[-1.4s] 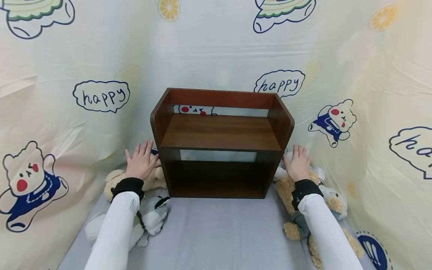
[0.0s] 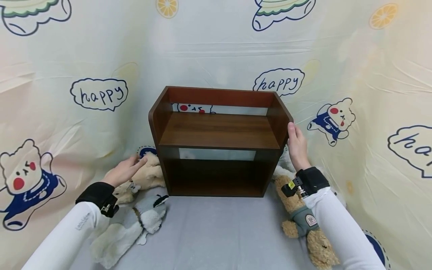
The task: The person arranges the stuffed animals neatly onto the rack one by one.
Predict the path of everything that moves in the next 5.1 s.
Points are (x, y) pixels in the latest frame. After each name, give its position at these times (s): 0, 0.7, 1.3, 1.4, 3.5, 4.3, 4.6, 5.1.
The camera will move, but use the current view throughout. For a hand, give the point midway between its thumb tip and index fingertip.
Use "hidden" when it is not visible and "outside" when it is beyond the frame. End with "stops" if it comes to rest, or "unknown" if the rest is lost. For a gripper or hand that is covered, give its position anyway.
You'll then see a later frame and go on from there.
gray and white plush husky: (134, 224) (134, 224) (134, 224) (134, 224) (136, 226) (139, 226) (142, 227) (143, 228)
left hand: (136, 159) (136, 174) (140, 183) (141, 185) (145, 211) stops
right hand: (284, 124) (278, 131) (277, 132) (277, 133) (276, 135) stops

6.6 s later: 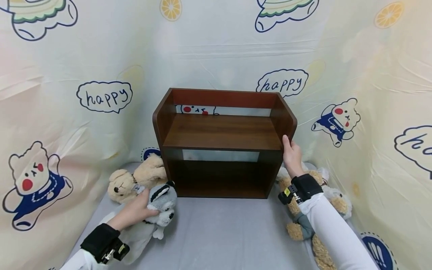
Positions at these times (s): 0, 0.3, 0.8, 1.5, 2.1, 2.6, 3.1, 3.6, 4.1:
gray and white plush husky: (145, 225) (152, 220) (163, 212) (167, 201) (176, 189) (182, 179) (192, 172) (201, 163) (213, 148)
left hand: (149, 200) (154, 196) (156, 189) (154, 176) (163, 171) (170, 164) (178, 159) (188, 147) (201, 130)

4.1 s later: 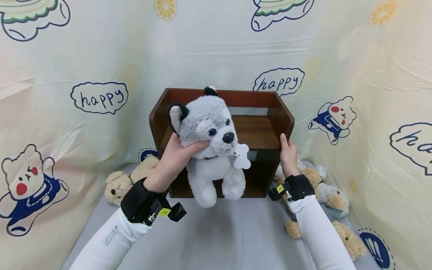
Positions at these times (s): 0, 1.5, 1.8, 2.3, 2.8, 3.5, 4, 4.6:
gray and white plush husky: (211, 149) (234, 115) (237, 114) (242, 112) (244, 113) (245, 113) (246, 112) (256, 108)
left hand: (198, 131) (223, 94) (227, 91) (230, 92) (231, 97) (230, 113) (230, 116) (236, 114)

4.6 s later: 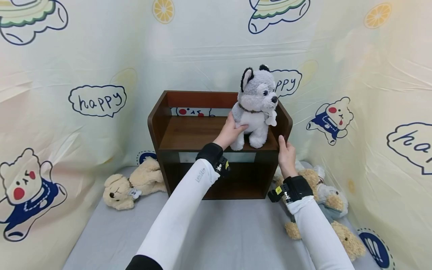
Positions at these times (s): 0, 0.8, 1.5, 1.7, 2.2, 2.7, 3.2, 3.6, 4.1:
left hand: (234, 116) (241, 116) (239, 124) (238, 131) (231, 143) (229, 159) (218, 170) (208, 178) (199, 185)

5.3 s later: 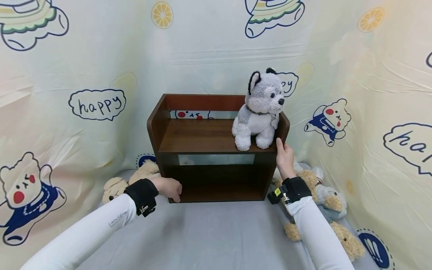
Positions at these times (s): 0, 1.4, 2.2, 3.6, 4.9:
left hand: (173, 200) (149, 192) (144, 183) (127, 175) (126, 183)

